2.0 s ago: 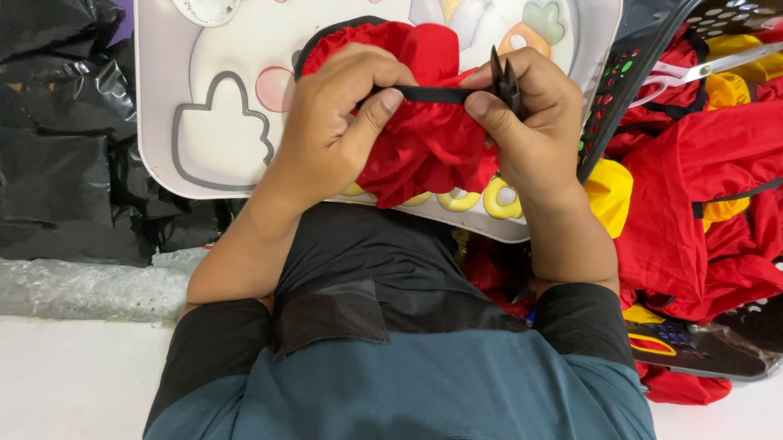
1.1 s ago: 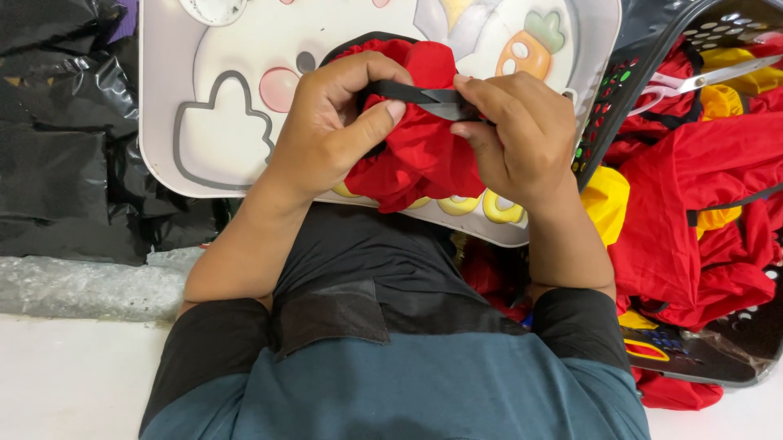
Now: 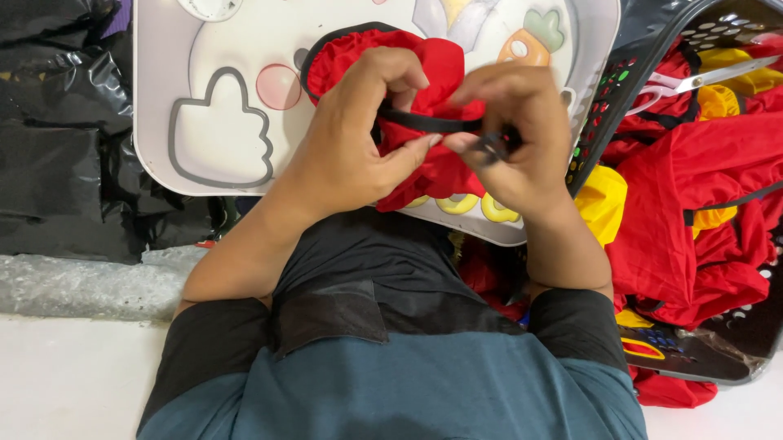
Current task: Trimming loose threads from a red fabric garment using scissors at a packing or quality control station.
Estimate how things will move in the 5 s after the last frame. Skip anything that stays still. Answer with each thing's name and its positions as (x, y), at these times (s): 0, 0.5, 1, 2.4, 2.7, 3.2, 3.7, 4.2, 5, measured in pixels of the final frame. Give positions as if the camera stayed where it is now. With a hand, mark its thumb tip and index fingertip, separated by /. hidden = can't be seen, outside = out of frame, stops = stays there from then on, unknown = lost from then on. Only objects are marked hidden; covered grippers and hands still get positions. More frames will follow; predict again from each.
red garment with black trim: (418, 120) (421, 130) (425, 138) (409, 144) (424, 131) (422, 140) (434, 133) (427, 136) (419, 129)
small black thread snips: (497, 143) (512, 100) (514, 87) (463, 110) (538, 102) (488, 85) (530, 75) (484, 83) (471, 103)
left hand: (425, 141)/(423, 80) (423, 109)/(426, 89) (419, 113)/(423, 107) (412, 129)/(411, 109) (392, 125)/(394, 71) (405, 109)/(415, 76) (421, 113)/(416, 78) (413, 99)/(407, 65) (424, 107)/(404, 77)
right hand: (448, 137)/(490, 95) (477, 101)/(478, 95) (467, 117)/(477, 90) (453, 122)/(465, 97) (513, 108)/(548, 72) (465, 96)/(493, 62) (507, 89)/(546, 54) (475, 100)/(490, 66) (459, 115)/(476, 89)

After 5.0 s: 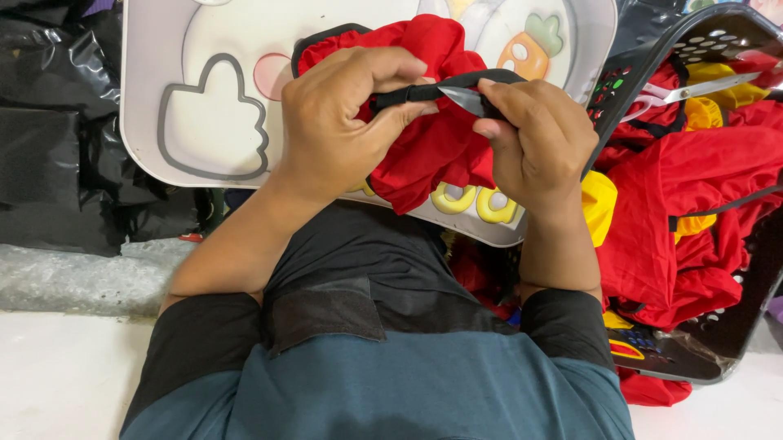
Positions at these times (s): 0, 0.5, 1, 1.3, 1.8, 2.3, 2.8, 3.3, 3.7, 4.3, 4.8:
red garment with black trim: (428, 125) (428, 125) (429, 125) (429, 123) (427, 125) (435, 125) (432, 112) (421, 115) (447, 135) (462, 142) (463, 137)
small black thread snips: (480, 101) (467, 103) (470, 105) (478, 90) (465, 98) (500, 104) (527, 115) (530, 103) (529, 126) (526, 88) (505, 80)
left hand: (433, 103)/(418, 70) (420, 100)/(410, 79) (420, 97)/(409, 81) (425, 93)/(411, 79) (432, 96)/(416, 89) (440, 97)/(424, 95) (457, 184)/(465, 187) (488, 241)/(505, 225) (462, 160)/(477, 104) (451, 101)/(467, 76) (468, 89)/(472, 64)
right hand: (466, 112)/(486, 87) (453, 116)/(478, 86) (458, 113)/(477, 90) (469, 103)/(491, 74) (454, 110)/(477, 84) (496, 120)/(503, 82) (495, 117)/(495, 114) (501, 111)/(504, 104) (498, 133)/(503, 124) (516, 107)/(531, 65) (498, 95)/(518, 71)

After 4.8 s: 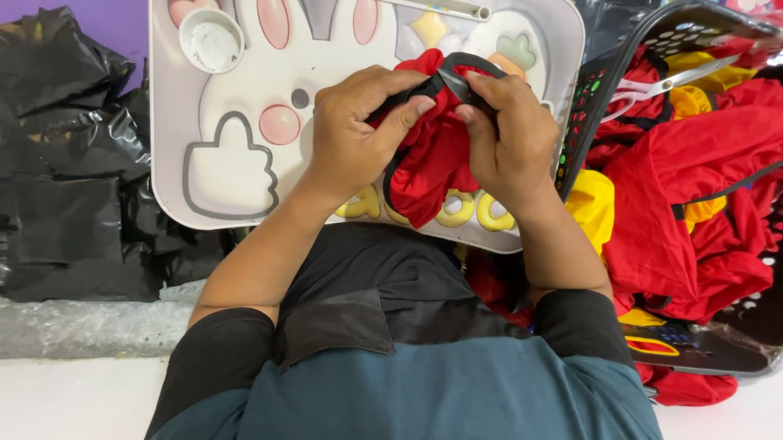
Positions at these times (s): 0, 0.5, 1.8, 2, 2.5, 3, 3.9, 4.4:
red garment with black trim: (431, 147) (438, 138) (422, 146) (421, 145) (424, 147) (435, 125) (466, 69) (453, 60)
small black thread snips: (465, 90) (481, 94) (443, 110) (440, 108) (446, 107) (546, 118) (511, 120) (484, 166)
left hand: (428, 103)/(426, 81) (421, 98)/(405, 101) (406, 109)/(402, 100) (402, 111)/(400, 100) (410, 113)/(406, 104) (343, 65)/(343, 48) outside outside
right hand: (463, 104)/(473, 80) (467, 109)/(472, 76) (432, 127)/(433, 93) (428, 124)/(432, 94) (437, 124)/(438, 99) (469, 128)/(483, 96) (469, 126)/(490, 116) (563, 136)/(586, 123)

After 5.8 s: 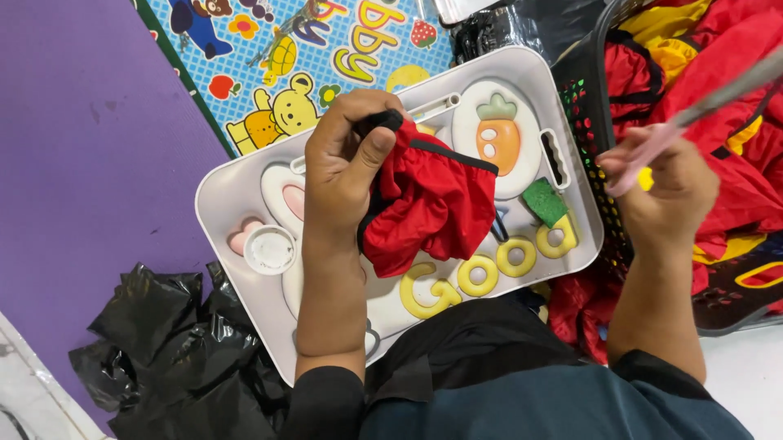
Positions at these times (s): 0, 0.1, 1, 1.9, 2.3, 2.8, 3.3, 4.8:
red garment with black trim: (426, 202) (428, 203) (411, 195) (420, 195) (422, 193) (420, 200) (423, 199) (432, 202)
pink-handled scissors: (679, 122) (615, 122) (473, 165) (471, 167) (489, 155) (469, 170) (489, 161) (506, 154)
left hand: (394, 133)/(392, 120) (401, 142)/(396, 131) (389, 131)/(396, 126) (395, 144)/(402, 134) (382, 139)/(394, 129) (388, 142)/(400, 131) (389, 141)/(394, 134) (416, 137)/(398, 121)
right hand: (606, 166)/(637, 138) (551, 190)/(581, 155) (471, 219)/(493, 195) (483, 201)/(501, 194) (476, 215)/(500, 194) (472, 212)/(493, 194) (480, 198)/(506, 184) (481, 215)/(512, 182)

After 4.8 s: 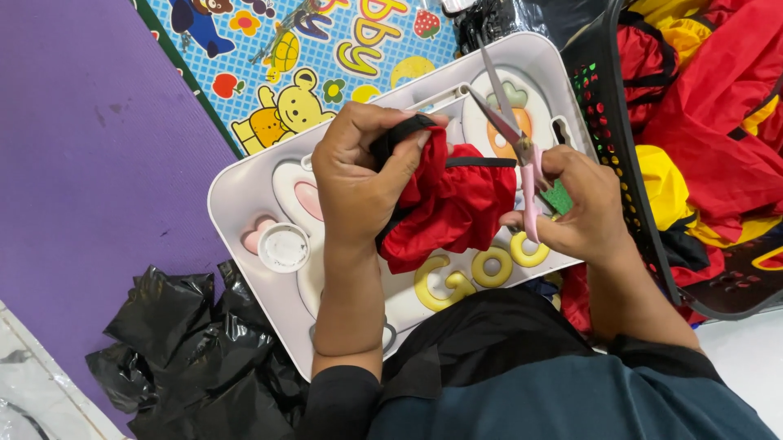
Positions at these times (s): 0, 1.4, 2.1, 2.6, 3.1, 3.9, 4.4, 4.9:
red garment with black trim: (447, 202) (443, 197) (439, 204) (443, 201) (447, 195) (458, 188) stops
pink-handled scissors: (522, 147) (494, 138) (487, 162) (490, 157) (530, 146) (698, 95) (643, 130) hidden
left hand: (428, 135)/(408, 119) (415, 125)/(397, 114) (418, 146)/(396, 130) (421, 140)/(399, 130) (420, 138)/(400, 126) (407, 157)/(409, 135) (436, 161)/(431, 140) (437, 169)/(406, 135)
right hand: (498, 212)/(530, 176) (467, 210)/(506, 166) (495, 196)/(519, 180) (525, 183)/(527, 179) (500, 203)/(541, 170) (663, 143)/(684, 140) (652, 152)/(662, 134) (646, 160)/(647, 154)

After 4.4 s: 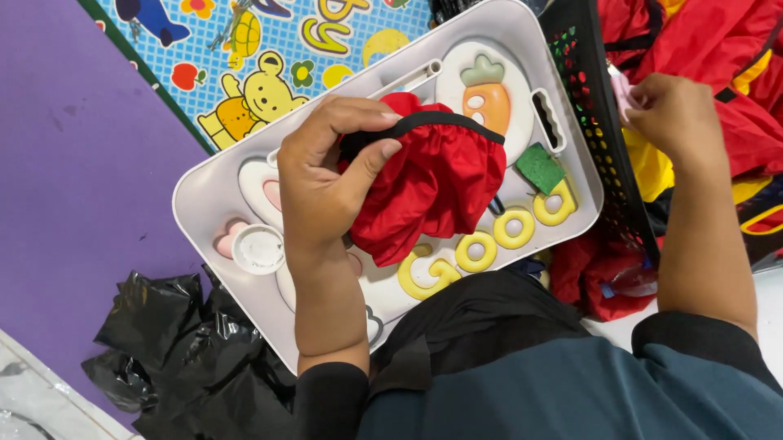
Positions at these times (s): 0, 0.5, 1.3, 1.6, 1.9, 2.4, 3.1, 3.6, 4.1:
red garment with black trim: (422, 174) (422, 177) (425, 172) (426, 172) (417, 173) (398, 169) (372, 190) (351, 174) (334, 194)
small black thread snips: (495, 204) (495, 204) (495, 204) (495, 204) (495, 204) (501, 191) (398, 121) (362, 47) (350, 74)
left hand: (398, 150)/(388, 129) (400, 159)/(361, 126) (364, 155)/(318, 143) (348, 163)/(331, 133) (340, 150)/(317, 128) (332, 132)/(282, 115) (308, 141)/(268, 127) (318, 127)/(298, 100) (308, 127)/(282, 119)
right hand: (631, 111)/(640, 90) (625, 120)/(626, 113) (610, 125)/(605, 107) (654, 102)/(654, 99) (508, 183)/(514, 166) (500, 201)/(502, 168) (351, 146)/(346, 127) (331, 77)/(331, 67) (318, 104)/(319, 88)

